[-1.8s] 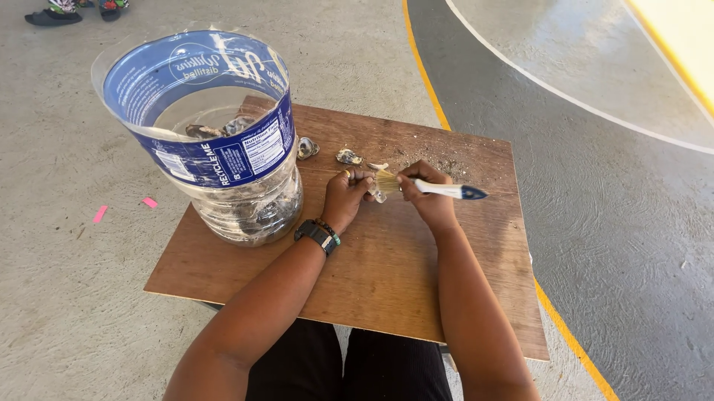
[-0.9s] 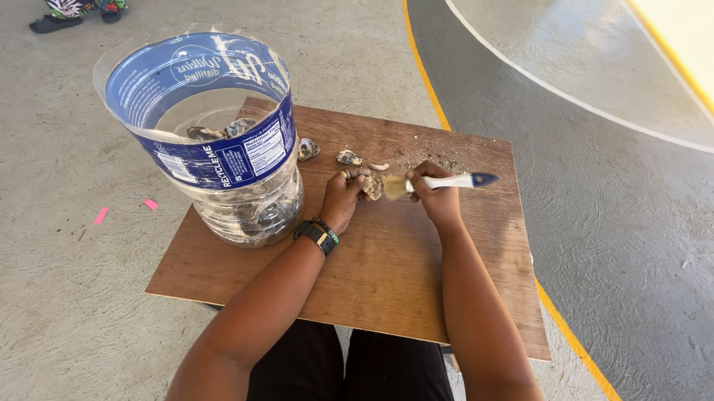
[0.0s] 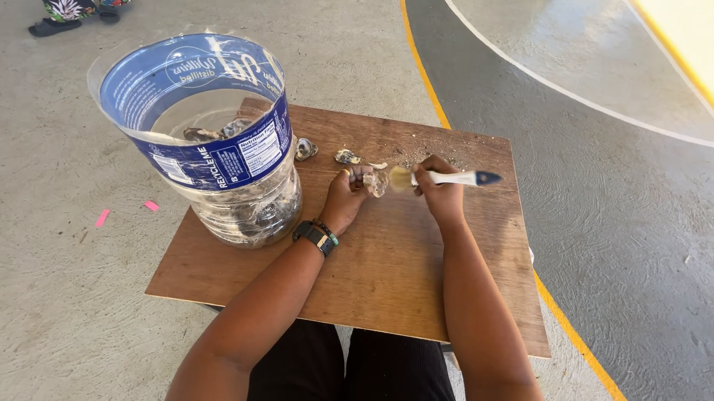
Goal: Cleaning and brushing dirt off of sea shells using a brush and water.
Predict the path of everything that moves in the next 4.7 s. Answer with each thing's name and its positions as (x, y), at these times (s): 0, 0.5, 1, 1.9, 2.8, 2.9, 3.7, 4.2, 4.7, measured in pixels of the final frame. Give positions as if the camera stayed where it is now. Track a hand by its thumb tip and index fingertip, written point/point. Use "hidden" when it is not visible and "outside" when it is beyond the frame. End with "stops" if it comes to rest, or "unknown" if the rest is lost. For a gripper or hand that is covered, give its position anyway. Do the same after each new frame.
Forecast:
white paintbrush with blue handle tip: (444, 178) (443, 183) (441, 183) (444, 183) (417, 194) (423, 184) (423, 187) (423, 182) (415, 188)
right hand: (410, 173)/(411, 178) (410, 171)/(414, 174) (408, 171)/(410, 173) (413, 167)/(415, 173) (395, 184)/(395, 185) (397, 178)/(401, 177) (394, 180)/(396, 182) (395, 176)/(397, 178) (386, 178)/(391, 176)

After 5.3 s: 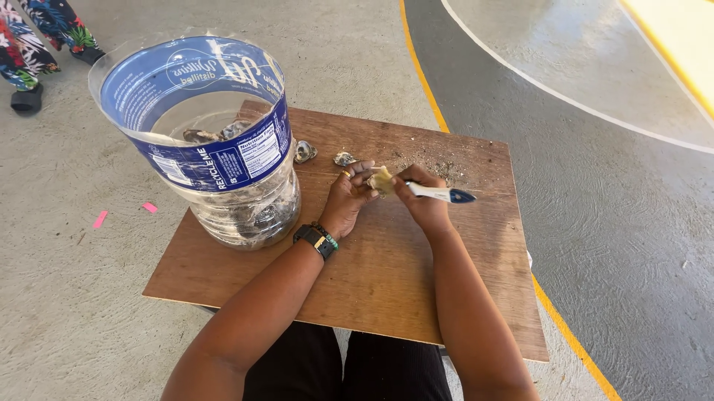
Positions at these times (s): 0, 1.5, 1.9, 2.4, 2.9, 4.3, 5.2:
white paintbrush with blue handle tip: (423, 189) (588, 157) (609, 283) (619, 243) (632, 185) (415, 186) (426, 184)
beige oyster shell: (374, 182) (542, 143) (579, 271) hidden hidden hidden hidden
gray and white oyster shell: (345, 159) (348, 163) (359, 173) (367, 183) (367, 175) (374, 185) (377, 185)
left hand: (378, 193)/(371, 164) (347, 170)/(346, 146) (354, 176)/(353, 157) (370, 192)/(361, 171) (363, 164)/(375, 166) (365, 181)/(369, 182) (364, 181)/(371, 183)
right hand: (397, 177)/(401, 179) (561, 137)/(568, 136) (592, 271)/(588, 272) (557, 286)/(549, 291) (658, 166)/(620, 158) (388, 184)/(393, 178) (403, 176)/(407, 175)

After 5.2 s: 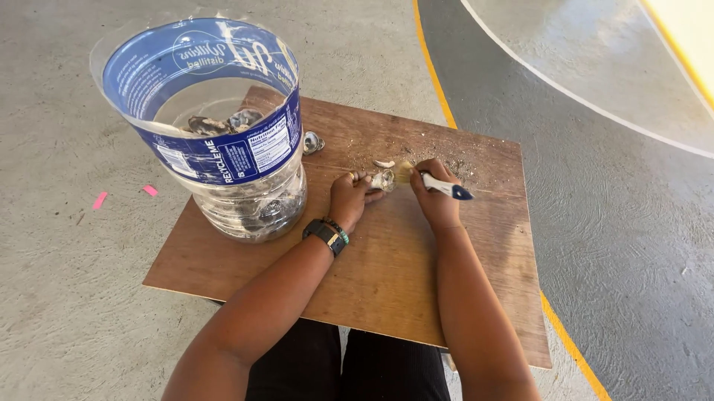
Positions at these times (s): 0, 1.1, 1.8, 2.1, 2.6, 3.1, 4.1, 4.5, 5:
white paintbrush with blue handle tip: (433, 182) (415, 183) (426, 191) (445, 184) (430, 186) (430, 186) (426, 187) (420, 189) (462, 176)
right hand: (410, 173)/(414, 171) (392, 181)/(400, 181) (409, 179)/(410, 182) (424, 167)/(426, 170) (414, 174)/(420, 176) (405, 187)/(411, 193) (411, 178)/(411, 176) (406, 178)/(409, 178) (440, 159)/(443, 165)

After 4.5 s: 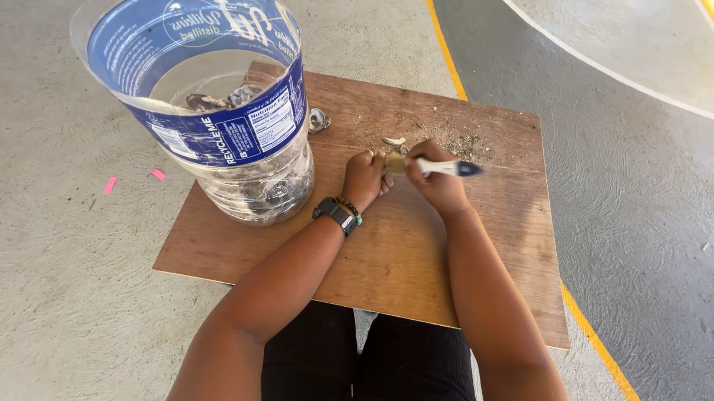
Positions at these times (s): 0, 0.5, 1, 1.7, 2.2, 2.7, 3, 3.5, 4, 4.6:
white paintbrush with blue handle tip: (432, 166) (477, 151) (428, 164) (457, 156) (446, 157) (434, 162) (452, 156) (440, 163) (442, 161) (449, 159)
left hand: (385, 152)/(389, 167) (391, 158)/(395, 151) (387, 162)/(394, 155) (387, 155)/(391, 154) (386, 155)/(389, 154) (384, 153)/(387, 151) (384, 153)/(388, 150) (386, 153)/(390, 150) (379, 148)/(382, 145) (386, 153)/(391, 150)
right hand: (418, 154)/(420, 154) (454, 133)/(456, 140) (410, 157)/(417, 152) (430, 140)/(433, 146) (420, 146)/(428, 144) (411, 159)/(415, 158) (423, 146)/(429, 143) (413, 155)/(420, 154) (414, 163)/(417, 163) (420, 145)/(429, 146)

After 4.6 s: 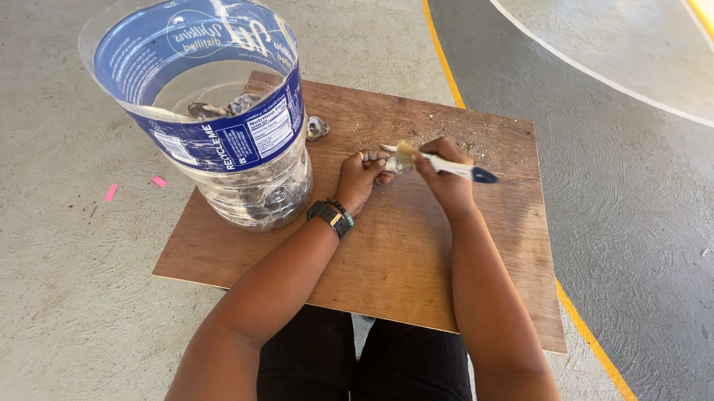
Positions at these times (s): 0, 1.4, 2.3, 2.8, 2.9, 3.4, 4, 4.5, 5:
white paintbrush with blue handle tip: (445, 165) (444, 165) (451, 166) (441, 171) (423, 175) (429, 170) (450, 164) (425, 174) (421, 170)
right hand: (417, 151)/(425, 152) (415, 165)/(420, 168) (421, 154)/(431, 156) (411, 158)/(421, 159) (397, 167)/(408, 166) (399, 165)/(409, 168) (423, 154)/(434, 160) (401, 168)/(408, 170) (397, 167)/(408, 167)

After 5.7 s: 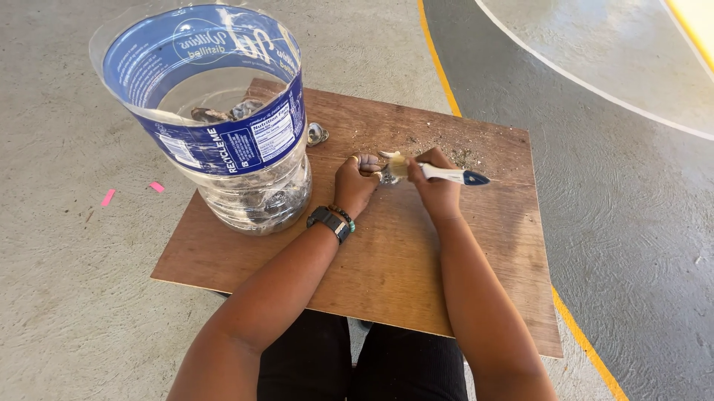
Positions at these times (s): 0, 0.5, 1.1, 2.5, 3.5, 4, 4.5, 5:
white paintbrush with blue handle tip: (437, 173) (430, 174) (419, 176) (442, 173) (427, 177) (425, 177) (430, 172) (431, 172)
left hand: (379, 175)/(374, 161) (379, 175)/(375, 163) (381, 176)/(380, 165) (384, 168)/(386, 171) stops
right hand: (409, 160)/(418, 164) (404, 162)/(412, 164) (394, 172)/(406, 173) (416, 159)/(423, 161) (403, 168)/(412, 170) (398, 174)/(405, 171) (405, 171)/(414, 172) (407, 175)/(416, 176)

